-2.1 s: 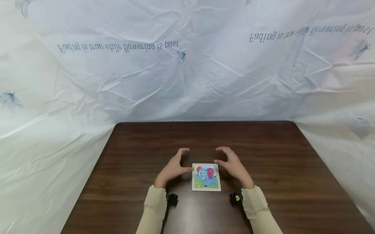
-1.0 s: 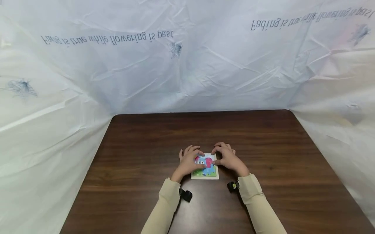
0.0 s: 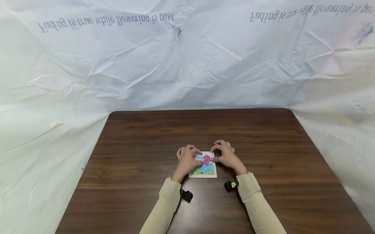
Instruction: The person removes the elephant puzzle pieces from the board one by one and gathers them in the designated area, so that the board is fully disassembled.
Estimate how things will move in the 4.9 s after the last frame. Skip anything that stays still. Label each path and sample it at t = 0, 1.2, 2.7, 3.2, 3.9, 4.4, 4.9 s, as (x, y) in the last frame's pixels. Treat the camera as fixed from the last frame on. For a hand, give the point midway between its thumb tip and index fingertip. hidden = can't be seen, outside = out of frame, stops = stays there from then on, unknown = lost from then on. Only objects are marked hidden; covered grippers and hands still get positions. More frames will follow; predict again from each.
white and pink corner puzzle piece: (209, 157) (225, 148) (236, 146) stops
left hand: (205, 160) (204, 159) (198, 150) (194, 149) stops
right hand: (212, 157) (230, 148) (241, 144) (234, 136) (210, 143) (203, 150) (202, 149)

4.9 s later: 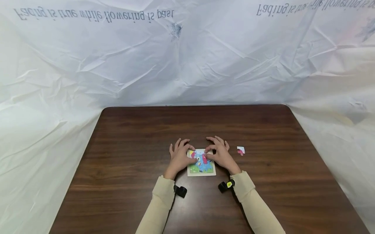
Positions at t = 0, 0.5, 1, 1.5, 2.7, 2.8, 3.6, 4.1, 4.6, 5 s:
white and blue edge puzzle piece: (201, 155) (200, 153) (207, 149) (221, 144) (230, 151) (230, 151) hidden hidden (230, 153) (230, 153)
right hand: (206, 157) (206, 155) (213, 151) (228, 146) (238, 152) (238, 151) (223, 150) (214, 150) (202, 156) (199, 163)

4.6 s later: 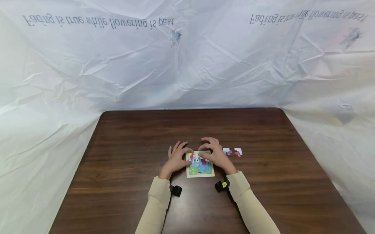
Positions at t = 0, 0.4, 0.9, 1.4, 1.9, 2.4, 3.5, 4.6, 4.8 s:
yellow and pink corner puzzle piece: (192, 156) (192, 156) (192, 157) (196, 153) (209, 148) (215, 149) stops
right hand: (200, 154) (196, 161) (195, 161) (200, 157) (214, 152) (220, 153) (215, 155) (208, 164) (208, 164)

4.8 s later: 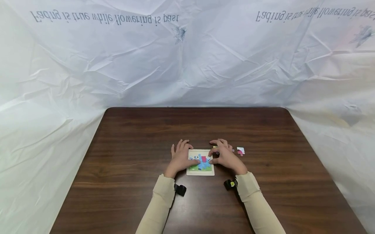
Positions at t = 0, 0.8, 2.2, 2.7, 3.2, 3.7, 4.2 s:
pink elephant ear and tail puzzle piece: (207, 161) (208, 160) (225, 152) (242, 161) stops
right hand: (210, 162) (211, 161) (230, 154) (248, 158) (248, 158) (247, 156) (236, 146)

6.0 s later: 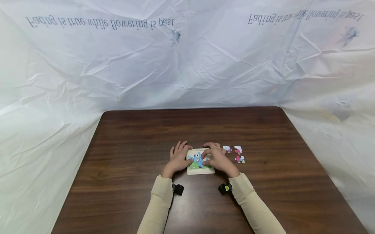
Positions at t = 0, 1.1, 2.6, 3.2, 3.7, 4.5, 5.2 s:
blue elephant face puzzle piece: (199, 157) (209, 157) (231, 155) (229, 159) stops
right hand: (203, 164) (213, 160) (236, 158) (228, 155) (215, 145) (197, 159) (199, 161)

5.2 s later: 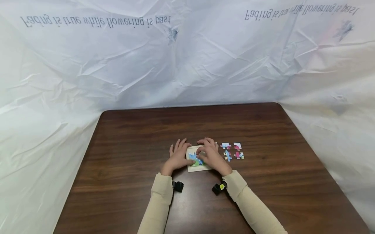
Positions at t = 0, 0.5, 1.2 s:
blue elephant trunk puzzle piece: (193, 157) (194, 154) (211, 147)
right hand: (198, 158) (199, 155) (216, 148)

